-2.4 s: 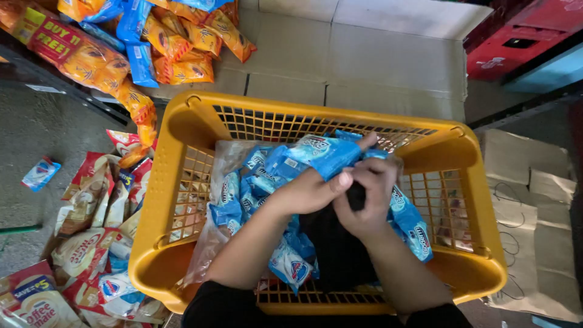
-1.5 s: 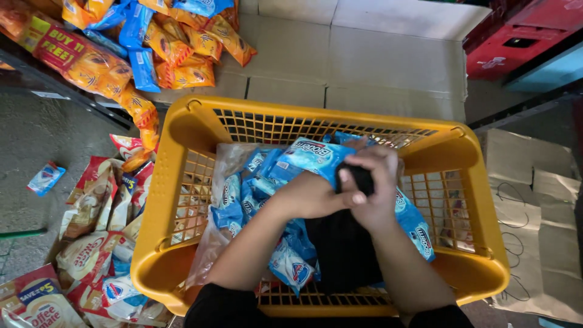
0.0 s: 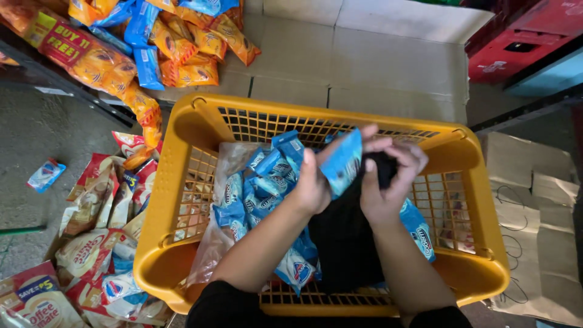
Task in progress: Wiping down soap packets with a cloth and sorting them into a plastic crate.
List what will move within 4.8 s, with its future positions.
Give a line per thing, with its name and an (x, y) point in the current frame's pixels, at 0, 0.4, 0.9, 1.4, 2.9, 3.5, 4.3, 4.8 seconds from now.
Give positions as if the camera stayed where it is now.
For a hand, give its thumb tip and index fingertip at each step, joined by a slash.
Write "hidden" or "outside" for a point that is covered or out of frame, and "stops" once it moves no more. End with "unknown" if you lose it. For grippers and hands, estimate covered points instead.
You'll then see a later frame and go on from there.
black cloth: (351, 228) (345, 228) (351, 228) (351, 230) (342, 231) (346, 231) (341, 234) (347, 240)
strip of blue Bioderm soap packets: (343, 164) (351, 161) (366, 178) (368, 186) (366, 166) (368, 169) (371, 167) (374, 184)
left hand: (297, 150)/(370, 122) (333, 148)/(376, 125) (369, 177)/(392, 150) (373, 180)/(395, 154) (356, 165)/(385, 146) (364, 171)/(389, 149) (360, 184)/(386, 147) (373, 199)/(397, 151)
right hand: (367, 160)/(384, 148) (346, 183)/(370, 165) (378, 167)/(404, 150) (378, 165)/(411, 149) (360, 174)/(385, 162) (374, 168)/(393, 157) (361, 180)/(357, 182) (394, 174)/(404, 154)

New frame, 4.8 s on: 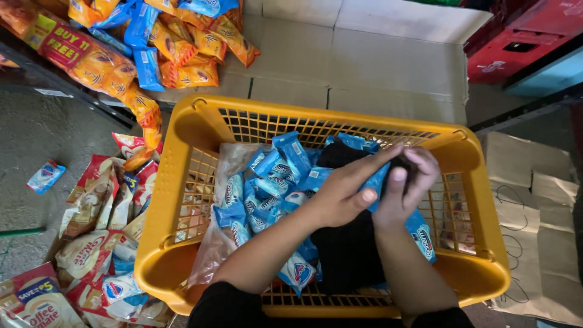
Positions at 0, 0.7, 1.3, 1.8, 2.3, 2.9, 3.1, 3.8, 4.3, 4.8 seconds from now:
black cloth: (349, 239) (344, 233) (351, 236) (351, 237) (349, 233) (341, 230) (349, 234) (338, 229) (340, 229) (342, 228)
strip of blue Bioderm soap packets: (376, 182) (373, 162) (372, 177) (372, 176) (369, 171) (372, 160) (369, 169) (358, 159) (346, 155) (347, 157)
left hand: (375, 198)/(399, 149) (360, 173)/(386, 143) (371, 185)/(392, 148) (371, 186)/(392, 147) (368, 176)/(393, 148) (354, 162)/(382, 139) (369, 178)/(389, 145) (346, 151)/(379, 134) (332, 141)/(371, 128) (334, 144)/(369, 125)
right hand: (396, 172)/(406, 152) (363, 180)/(387, 168) (385, 159)/(410, 146) (388, 159)/(409, 148) (381, 162)/(404, 151) (353, 179)/(375, 167) (381, 158)/(401, 145) (345, 175)/(363, 163) (341, 173)/(356, 157) (353, 163)/(367, 148)

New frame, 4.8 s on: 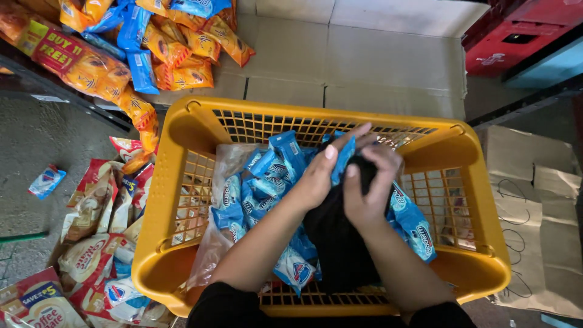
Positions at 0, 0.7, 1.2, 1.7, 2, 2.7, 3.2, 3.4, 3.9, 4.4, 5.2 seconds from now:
black cloth: (340, 230) (338, 228) (337, 230) (340, 225) (339, 224) (298, 227) (306, 220) (322, 220) (316, 235) (326, 226) (325, 227)
strip of blue Bioderm soap packets: (343, 159) (330, 150) (320, 151) (310, 149) (316, 139) (254, 139) (284, 126) (290, 144) (302, 152) stops
left hand: (331, 145)/(366, 125) (343, 152)/(362, 129) (314, 140)/(342, 121) (291, 132)/(321, 113) (372, 189)/(367, 141) (292, 141)/(309, 138) (309, 124)/(341, 126) (326, 152)/(339, 158) (341, 160)/(353, 156) (339, 155)/(352, 154) (335, 152)/(351, 153)
right hand: (350, 164)/(363, 149) (344, 165)/(363, 151) (341, 170)/(359, 156) (337, 170)/(349, 146) (354, 144)/(367, 126) (294, 106)/(316, 73) (321, 133)/(329, 116) (352, 124)/(362, 107) (351, 144)/(359, 116) (356, 128)/(365, 117) (354, 131)/(360, 118)

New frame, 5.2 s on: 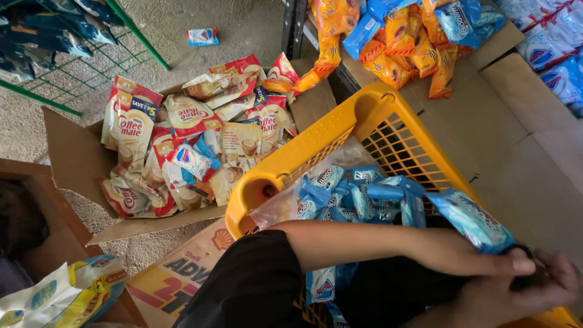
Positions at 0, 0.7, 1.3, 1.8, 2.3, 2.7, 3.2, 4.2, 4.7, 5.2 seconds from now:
black cloth: (401, 287) (402, 285) (404, 280) (414, 272) (410, 272) (408, 288) (409, 296) (412, 282) (413, 277) (409, 274)
strip of blue Bioderm soap packets: (471, 220) (472, 216) (468, 200) (474, 204) (469, 184) (479, 220) (480, 245) (478, 213) (473, 199) (470, 195)
left hand: (521, 265)/(515, 273) (523, 259)/(528, 268) (516, 229)/(523, 257) (498, 173)/(529, 198) (458, 129)/(511, 151) (490, 281)/(545, 231) (500, 319)/(540, 264) (535, 273)/(536, 249) (509, 235)/(535, 209) (497, 203)/(527, 186)
right hand: (525, 254)/(553, 255) (519, 249)/(545, 252) (487, 240)/(521, 241) (473, 236)/(517, 234) (430, 226)/(487, 215) (508, 265)/(506, 252) (555, 273)/(577, 283) (501, 253)/(526, 258) (481, 245)/(522, 253) (490, 238)/(526, 245)

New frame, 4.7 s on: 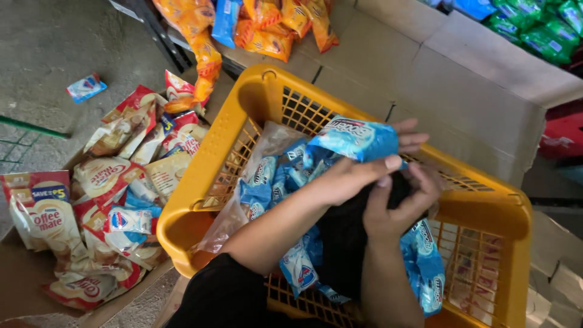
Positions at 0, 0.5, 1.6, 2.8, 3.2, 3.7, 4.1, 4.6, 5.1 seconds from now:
black cloth: (346, 232) (350, 228) (352, 230) (357, 244) (349, 244) stops
strip of blue Bioderm soap packets: (359, 139) (356, 137) (376, 156) (376, 157) (377, 156) (374, 159) (374, 161) (373, 161) (375, 155)
left hand: (392, 157)/(408, 121) (372, 135)/(396, 105) (379, 171)/(360, 197) (396, 232)/(360, 197) (399, 223)/(358, 199) (395, 224)/(347, 200) (393, 224)/(348, 202) (394, 224)/(349, 202) (394, 225)/(363, 199)
right hand: (383, 174)/(414, 164) (394, 162)/(421, 153) (393, 177)/(401, 161) (389, 174)/(413, 162) (391, 177)/(417, 164) (412, 171)/(438, 158) (415, 171)/(440, 159) (403, 172)/(432, 162) (387, 174)/(416, 163)

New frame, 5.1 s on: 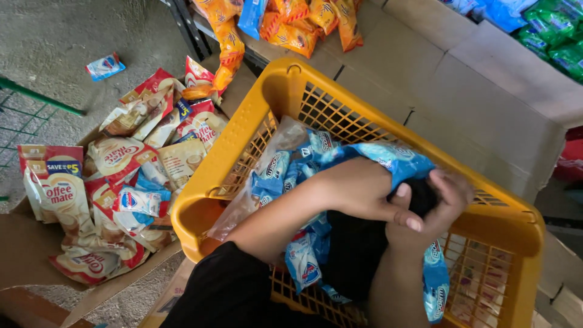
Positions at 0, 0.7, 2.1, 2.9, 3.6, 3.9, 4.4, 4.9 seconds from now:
black cloth: (360, 246) (365, 247) (354, 257) (329, 242) (353, 236) (355, 233) (347, 231) (345, 236)
strip of blue Bioderm soap packets: (397, 160) (397, 163) (381, 174) (321, 160) (321, 163) (321, 169) (303, 163) (309, 164)
left hand: (412, 232)/(379, 204) (414, 229)/(371, 201) (398, 259)/(389, 211) (332, 194)/(338, 157) (289, 154)/(350, 146) (272, 163)/(348, 144) (250, 150)/(316, 130) (262, 152)/(328, 131)
right hand: (407, 181)/(438, 172) (423, 180)/(456, 169) (418, 188)/(446, 176) (339, 170)/(352, 150) (339, 172)/(361, 157) (349, 174)/(371, 157) (324, 187)/(349, 149) (313, 207)/(349, 153)

